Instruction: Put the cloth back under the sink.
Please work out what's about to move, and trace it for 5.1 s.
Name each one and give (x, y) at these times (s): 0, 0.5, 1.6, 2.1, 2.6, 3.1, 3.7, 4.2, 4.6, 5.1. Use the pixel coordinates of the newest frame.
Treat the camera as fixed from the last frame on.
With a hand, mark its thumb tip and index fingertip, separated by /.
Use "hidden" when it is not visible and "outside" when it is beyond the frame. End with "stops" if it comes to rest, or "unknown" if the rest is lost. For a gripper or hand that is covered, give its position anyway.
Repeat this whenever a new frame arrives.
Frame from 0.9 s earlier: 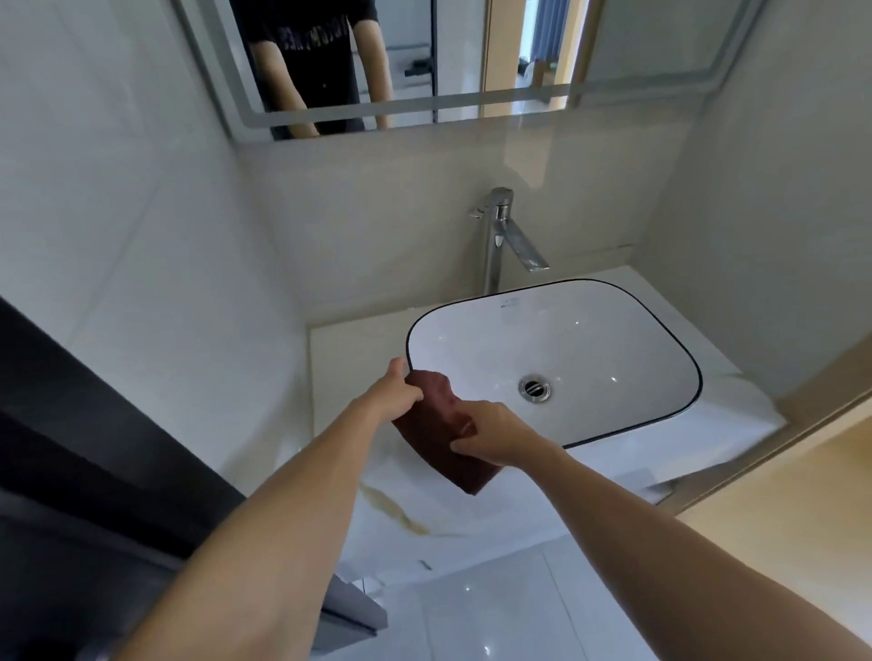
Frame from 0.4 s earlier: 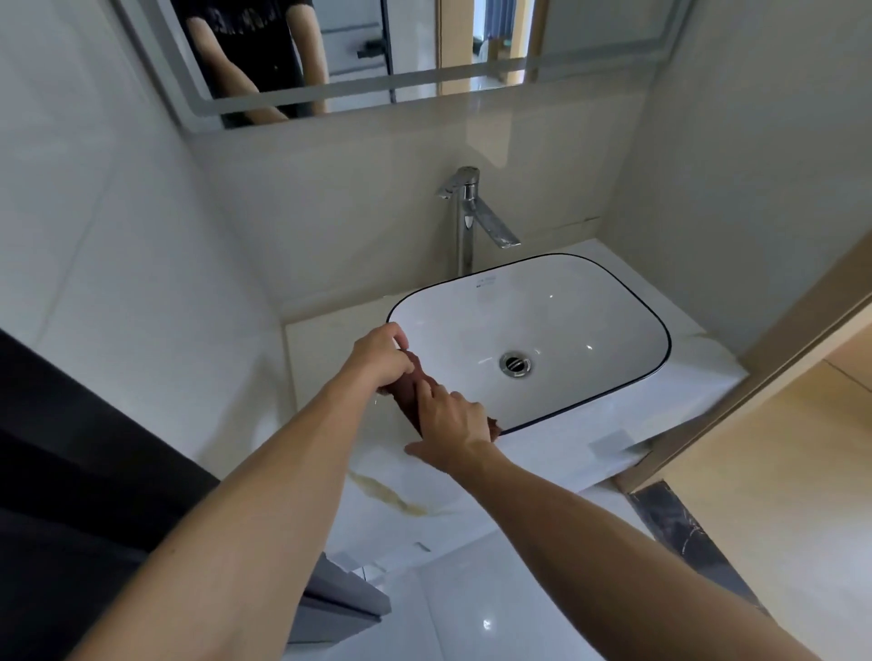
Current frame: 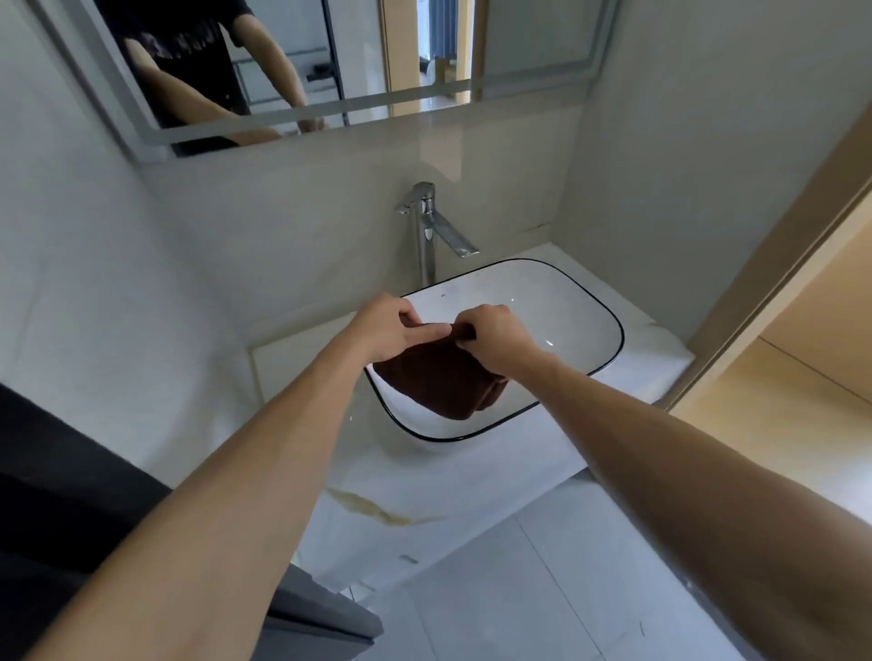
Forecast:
dark brown folded cloth: (441, 375) (597, 339) (724, 483) (645, 535) (576, 545) (517, 524) (475, 514) (457, 508) (451, 499) (443, 488)
left hand: (446, 329)/(417, 337) (575, 303)/(541, 299) (708, 452)/(701, 459) (631, 508)/(629, 505) (562, 524)/(561, 521) (501, 509)/(500, 510) (450, 499)/(445, 496) (428, 486)/(430, 487) (456, 508)/(442, 484) (449, 499)/(434, 474)
right hand: (464, 338)/(456, 336) (635, 297)/(628, 287) (797, 483)/(780, 467) (704, 543)/(700, 527) (626, 533)/(617, 525) (551, 499)/(548, 497) (500, 475)/(492, 471) (483, 466)/(476, 456) (459, 491)/(452, 471) (451, 481)/(445, 461)

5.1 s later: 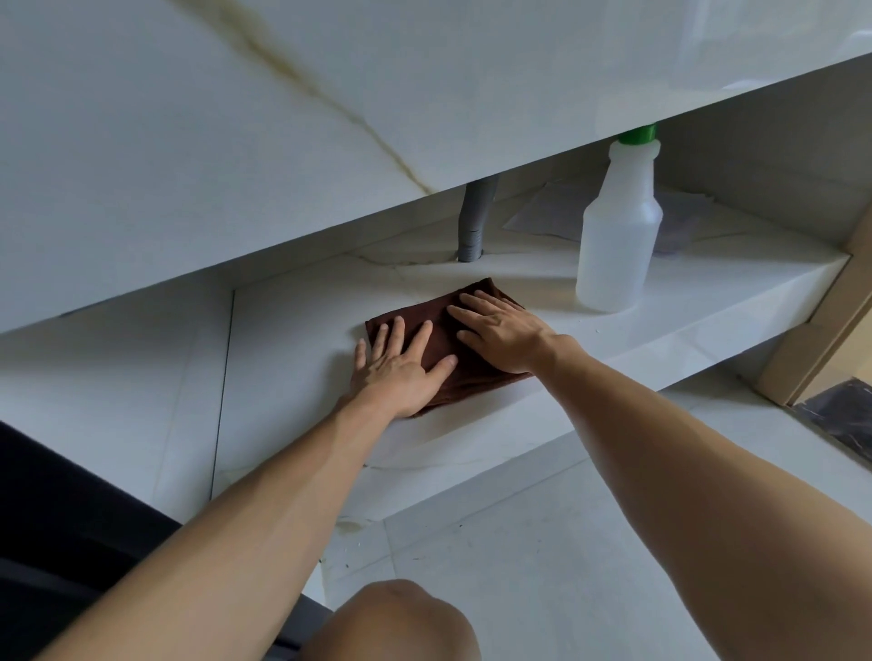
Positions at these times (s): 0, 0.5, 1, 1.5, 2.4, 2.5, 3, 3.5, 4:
left hand: (450, 355)/(426, 320) (450, 356)/(425, 321) (449, 356)/(427, 321) (437, 331)/(419, 301) (402, 379)/(371, 378) (400, 384)/(380, 376) (429, 360)/(415, 369) (431, 355)/(393, 326) (340, 255)/(358, 266)
right hand: (459, 330)/(451, 302) (457, 330)/(449, 302) (456, 331)/(448, 302) (470, 315)/(458, 293) (506, 351)/(532, 334) (513, 346)/(530, 336) (556, 333)/(558, 324) (475, 332)/(472, 297) (497, 248)/(487, 248)

